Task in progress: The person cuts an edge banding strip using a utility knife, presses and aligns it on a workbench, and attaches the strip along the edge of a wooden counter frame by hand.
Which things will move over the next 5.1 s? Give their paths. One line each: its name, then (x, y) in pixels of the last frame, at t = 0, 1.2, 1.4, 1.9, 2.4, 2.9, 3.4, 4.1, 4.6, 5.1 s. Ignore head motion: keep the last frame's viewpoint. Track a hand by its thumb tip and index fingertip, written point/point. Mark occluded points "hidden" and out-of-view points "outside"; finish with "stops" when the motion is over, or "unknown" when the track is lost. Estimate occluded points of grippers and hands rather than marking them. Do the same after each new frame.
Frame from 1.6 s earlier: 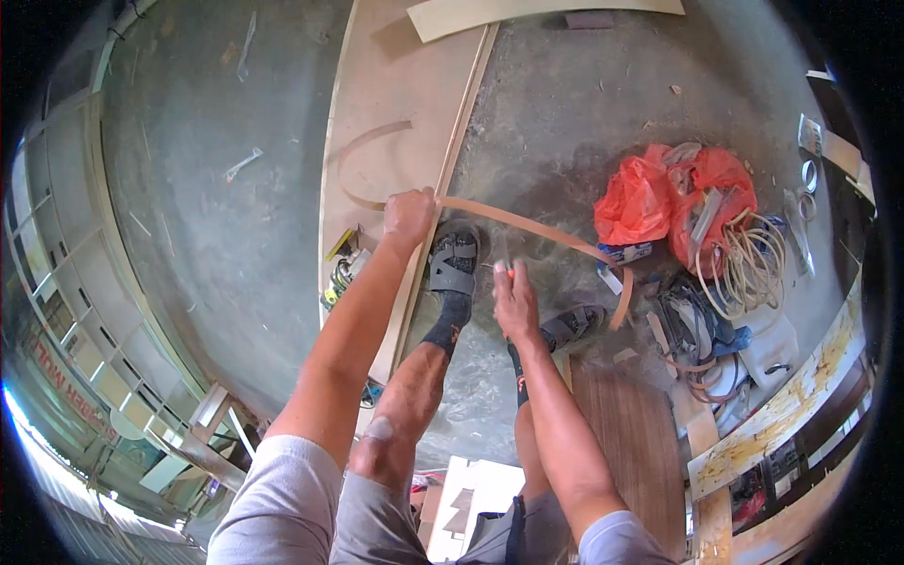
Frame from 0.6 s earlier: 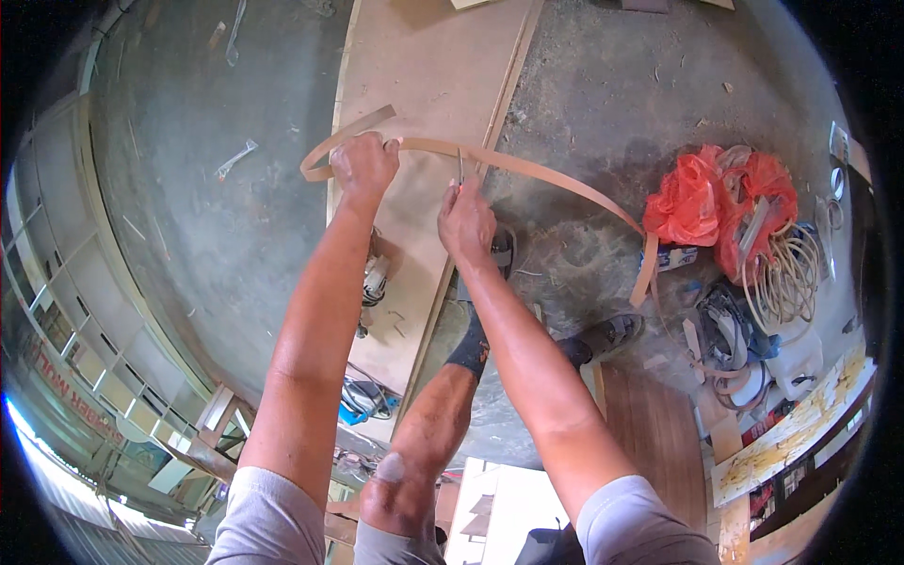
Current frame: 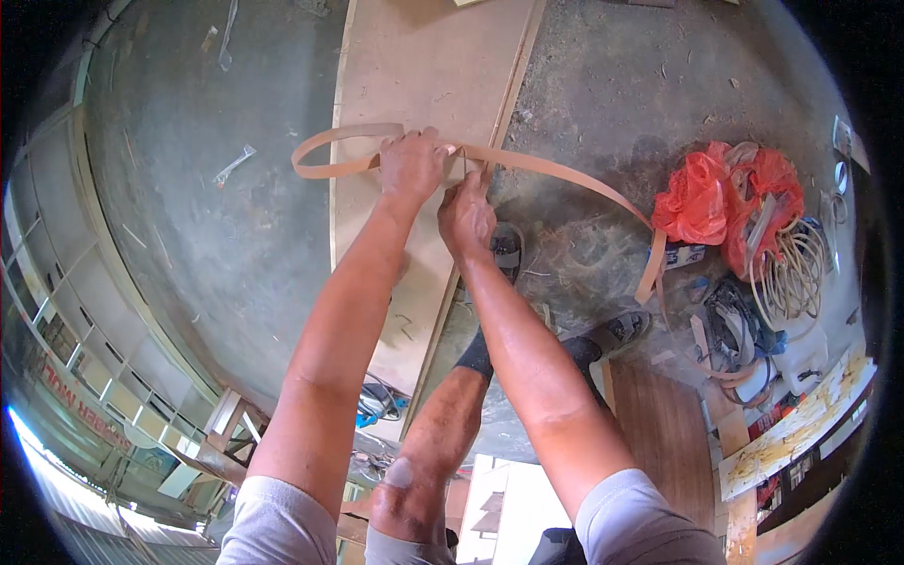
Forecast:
wood-grain edge banding strip: (449, 148) (449, 150) (448, 153) (627, 351) hidden hidden outside hidden hidden hidden
orange and black utility knife: (465, 174) (459, 190) (475, 207) (748, 319) hidden hidden (755, 527) (743, 530) hidden hidden
left hand: (449, 149)/(432, 144) (451, 148)/(431, 147) (451, 154)/(432, 153) (595, 344)/(576, 326) unknown
right hand: (453, 190)/(464, 183) (449, 204)/(459, 205) (466, 220)/(479, 220) (706, 356)/(714, 327) unknown

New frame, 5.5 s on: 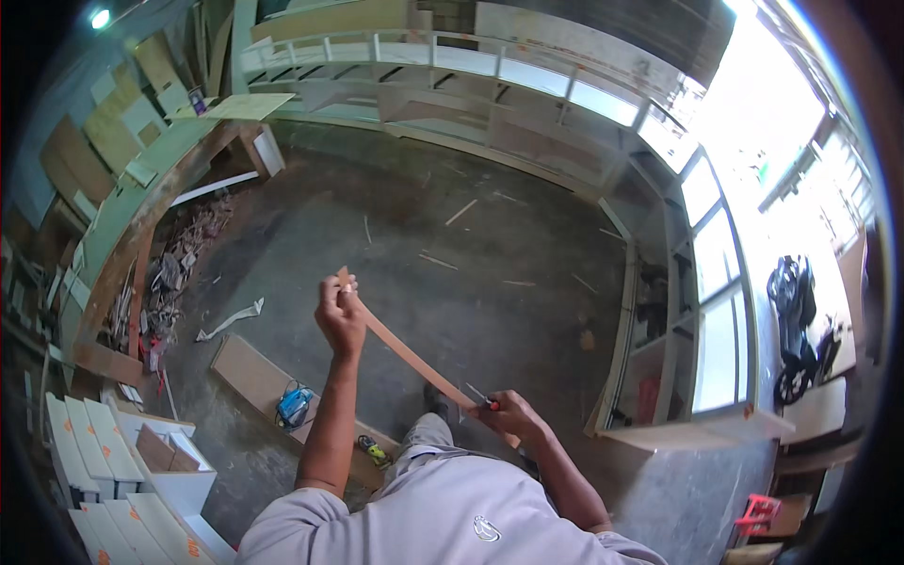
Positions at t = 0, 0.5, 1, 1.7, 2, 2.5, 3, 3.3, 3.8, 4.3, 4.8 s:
wood-grain edge banding strip: (417, 362) (376, 196) (347, 142) (323, 92) (321, 79) (294, 71) (271, 70) (260, 70) (223, 69) (200, 72) (192, 72)
orange and black utility knife: (487, 401) (442, 227) (404, 153) (367, 104) (356, 92) (326, 68) (301, 67) (287, 66) (250, 69) (227, 78) (190, 104)
left hand: (346, 286)/(350, 279) (324, 167)/(322, 159) (296, 132)/(295, 131) (293, 73)/(291, 74) (297, 60)/(295, 59) (269, 67)/(264, 67) (250, 65)/(248, 67) (250, 64)/(247, 65) (217, 70)/(215, 72) (193, 72)/(192, 75) (185, 74)/(185, 76)
right hand: (476, 410)/(490, 414) (434, 237)/(448, 247) (397, 162)/(409, 168) (362, 110)/(370, 114) (353, 98)/(362, 99) (324, 76)/(332, 76) (300, 73)/(306, 73) (285, 72)/(291, 72) (249, 72)/(254, 74) (221, 82)/(224, 84) (187, 103)/(189, 108)

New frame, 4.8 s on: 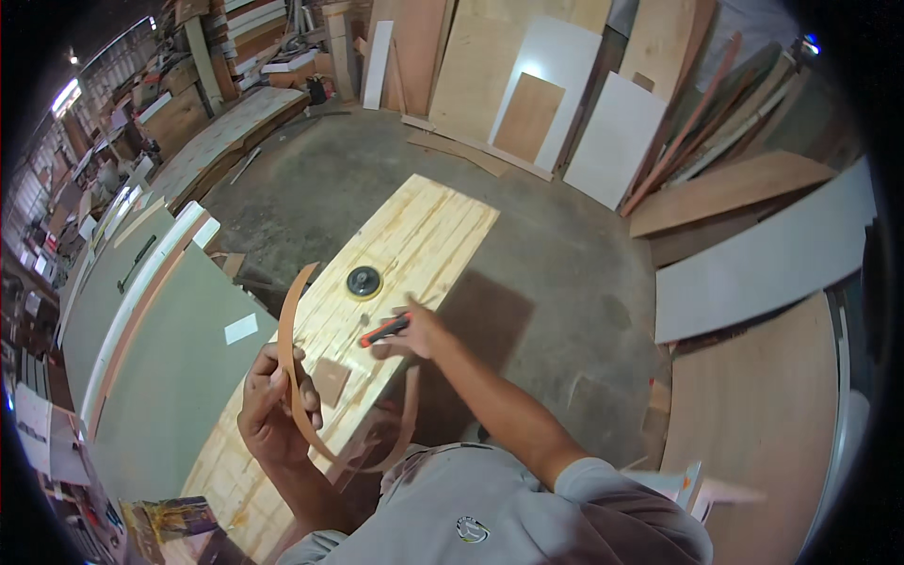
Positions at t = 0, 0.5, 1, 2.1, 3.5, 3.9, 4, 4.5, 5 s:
wood-grain edge banding strip: (307, 428) (473, 237) (458, 105) (376, 92) (226, 132) (205, 132) (195, 134) (132, 192) (120, 237)
orange and black utility knife: (384, 331) (374, 313) stops
left hand: (270, 367)/(292, 351) (401, 162)/(403, 156) (431, 88)/(430, 89) (358, 91)/(356, 94) (218, 98)/(214, 107) (199, 55)/(187, 56) (188, 62)/(178, 62) (146, 96)/(138, 99) (123, 119)/(120, 135)
right hand: (409, 297)/(394, 317) (458, 207)/(446, 225) (525, 143)/(520, 147) (396, 89)/(391, 96) (232, 128)/(233, 132) (204, 131)/(204, 136) (194, 134)/(194, 138) (138, 189)/(136, 192) (124, 236)/(124, 236)

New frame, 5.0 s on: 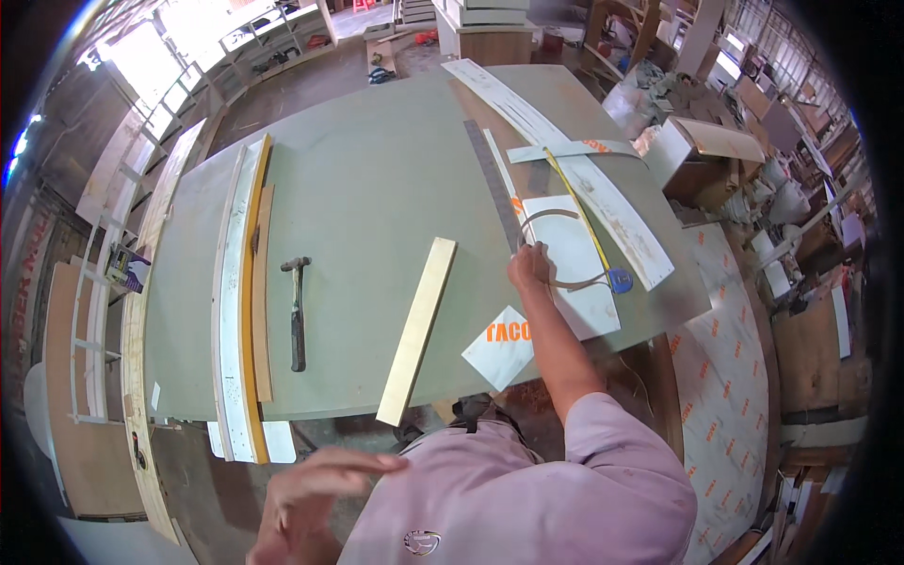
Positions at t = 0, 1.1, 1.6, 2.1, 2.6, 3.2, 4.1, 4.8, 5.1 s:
wood-grain edge banding strip: (524, 243) (389, 266) (279, 395) (277, 341) (277, 338) (271, 316) (271, 321) (273, 300) (285, 256)
long pale laminate strip: (493, 184) (322, 257) (225, 376) (247, 388) (252, 381) (255, 366) stops
left hand: (245, 555)/(363, 479) (301, 393)/(311, 385) (282, 442)/(283, 443) (279, 464)/(281, 462) (286, 466)/(287, 466) (278, 480)/(280, 486) (280, 483)/(281, 487) (266, 476)/(269, 481) (271, 454)/(281, 446)
right hand: (515, 257)/(523, 256) (371, 286)/(382, 294) (275, 416)/(285, 419) (278, 366)/(286, 355) (279, 364)/(279, 350) (273, 338)/(272, 326) (276, 342)/(277, 320) (270, 311)/(281, 308) (280, 263)/(283, 259)

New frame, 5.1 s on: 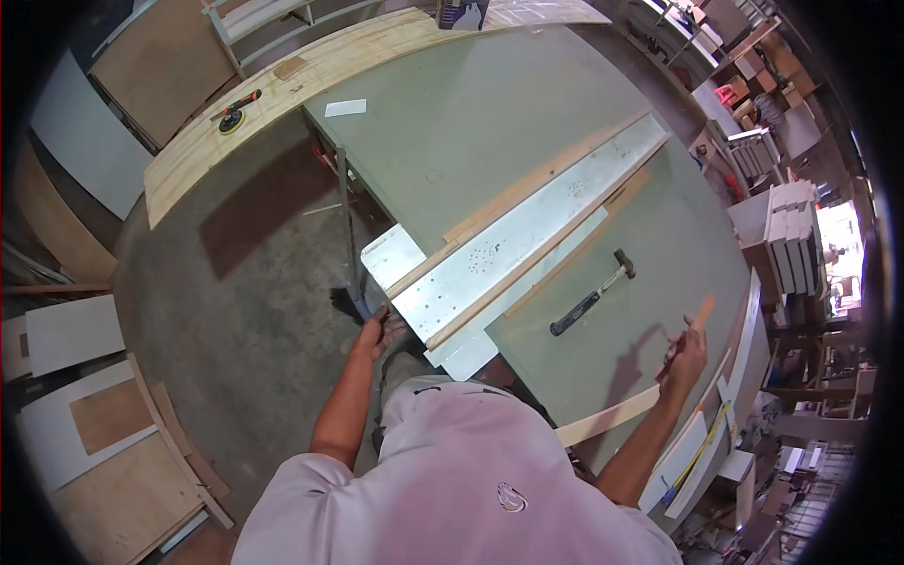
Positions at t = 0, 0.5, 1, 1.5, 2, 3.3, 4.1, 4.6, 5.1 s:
wood-grain edge banding strip: (696, 328) (730, 380) (722, 358) (664, 363) (604, 333) (525, 283) (518, 279) (529, 269) (535, 264)
broom with blue head: (347, 233) (347, 233) (340, 197) (348, 200) (345, 216) (359, 190) (359, 190) (359, 190) hidden
left hand: (387, 304)/(400, 307) (379, 236)/(400, 226) (349, 190)/(354, 193) (348, 166)/(360, 168) (337, 159)/(348, 164) (492, 325)/(479, 339) (493, 321)/(491, 306) (504, 305)/(507, 293) (510, 296)/(516, 285)
right hand: (692, 326)/(685, 315) (728, 381)/(722, 372) (717, 366)/(714, 354) (650, 378)/(647, 367) (597, 335)/(591, 323) (550, 257)/(561, 254) (552, 250)/(558, 241) (561, 241)/(570, 229) (567, 235)/(576, 223)

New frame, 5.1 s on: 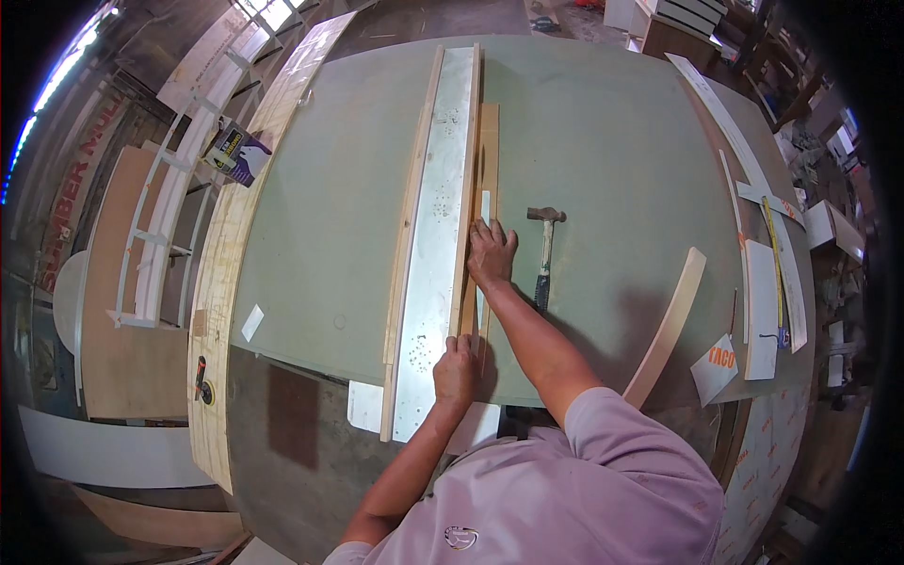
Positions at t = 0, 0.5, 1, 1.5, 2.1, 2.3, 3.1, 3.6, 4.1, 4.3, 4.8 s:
wood-grain edge banding strip: (470, 304) (471, 300) (472, 297) (472, 293) (470, 295) (471, 292) (470, 285) (473, 282) stops
left hand: (470, 356)/(467, 341) (472, 350)/(469, 338) (476, 342)/(473, 329) (477, 336)/(472, 326) (476, 333)/(471, 320) (475, 327)/(471, 313) (471, 313)/(470, 302) (471, 301)/(468, 291) (472, 293)/(469, 281) (471, 289)/(471, 281) (475, 283)/(471, 277)

